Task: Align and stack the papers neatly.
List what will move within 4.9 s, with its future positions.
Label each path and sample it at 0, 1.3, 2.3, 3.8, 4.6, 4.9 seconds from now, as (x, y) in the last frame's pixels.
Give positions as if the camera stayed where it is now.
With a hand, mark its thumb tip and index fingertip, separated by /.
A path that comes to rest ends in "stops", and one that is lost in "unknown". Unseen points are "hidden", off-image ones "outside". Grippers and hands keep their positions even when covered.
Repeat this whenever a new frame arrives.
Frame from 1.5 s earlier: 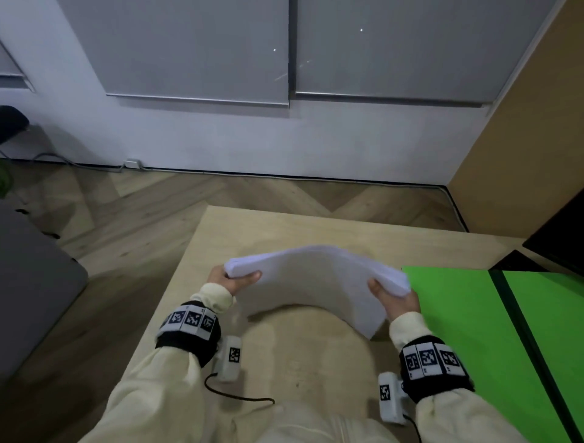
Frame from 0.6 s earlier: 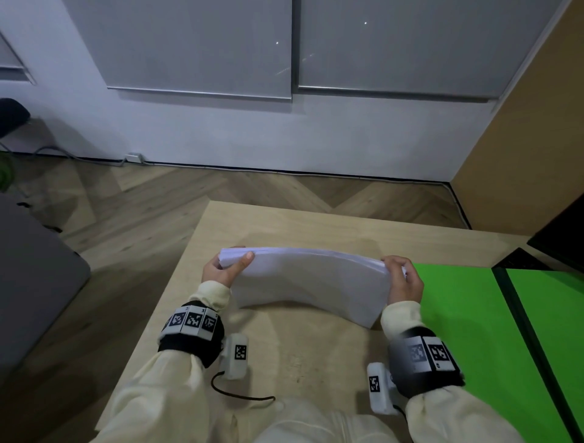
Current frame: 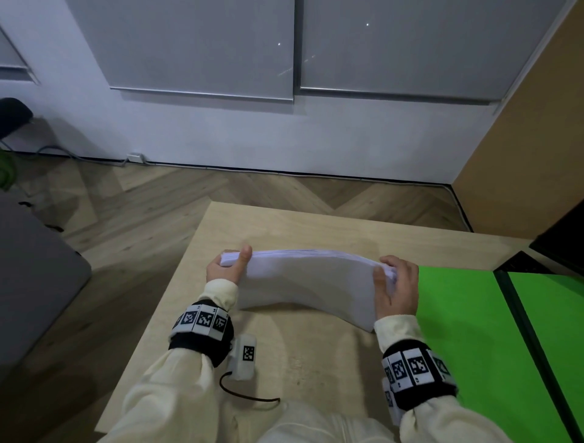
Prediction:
stack of white papers: (310, 281) (312, 272) (314, 284) (319, 259) (320, 260) (322, 265)
left hand: (248, 246)/(244, 256) (249, 245)/(250, 248) (256, 265)/(243, 247) (280, 218)/(278, 234) (279, 203)/(293, 208) (295, 223)/(295, 219)
right hand: (379, 266)/(378, 262) (384, 257)/(373, 257) (367, 271)/(368, 272) (369, 230)/(367, 230) (363, 222)/(360, 226) (357, 235)/(359, 235)

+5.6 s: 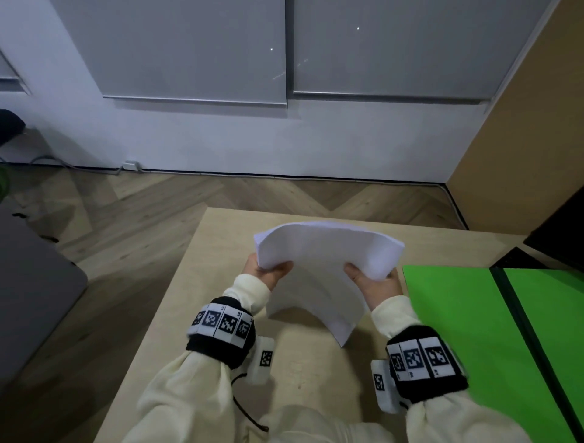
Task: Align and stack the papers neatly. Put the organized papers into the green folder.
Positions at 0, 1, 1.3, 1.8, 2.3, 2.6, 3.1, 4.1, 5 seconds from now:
stack of white papers: (321, 272) (422, 310) (515, 339) (519, 357) (495, 331) (455, 317) (381, 315) (372, 318) hidden
green folder with black spine: (527, 342) (527, 342) (527, 342) (553, 361) (462, 328) (389, 316) (350, 312) (337, 318) (377, 320)
left hand: (289, 263)/(283, 255) (355, 316)/(359, 310) (407, 335)/(409, 330) (438, 335)/(421, 332) (379, 290)/(359, 283) (308, 270)/(302, 264) (286, 276)/(277, 260) (306, 277)/(289, 253) unknown
right hand: (345, 263)/(363, 259) (460, 330)/(466, 329) (565, 371)/(572, 371) (559, 380)/(578, 395) (543, 361)/(547, 357) (498, 337)/(497, 333) (416, 328)/(419, 325) (402, 322)/(422, 306) (440, 329)/(438, 325)

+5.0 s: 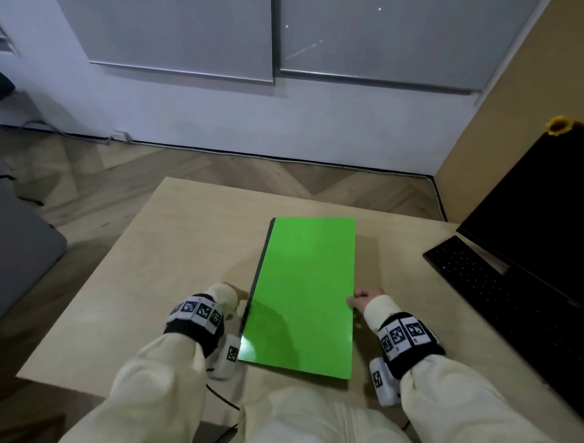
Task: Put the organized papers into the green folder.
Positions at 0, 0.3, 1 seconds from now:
green folder with black spine: (304, 292) (301, 295) (281, 274)
right hand: (350, 302)/(352, 299) (350, 323)/(356, 315) (319, 309)/(325, 296)

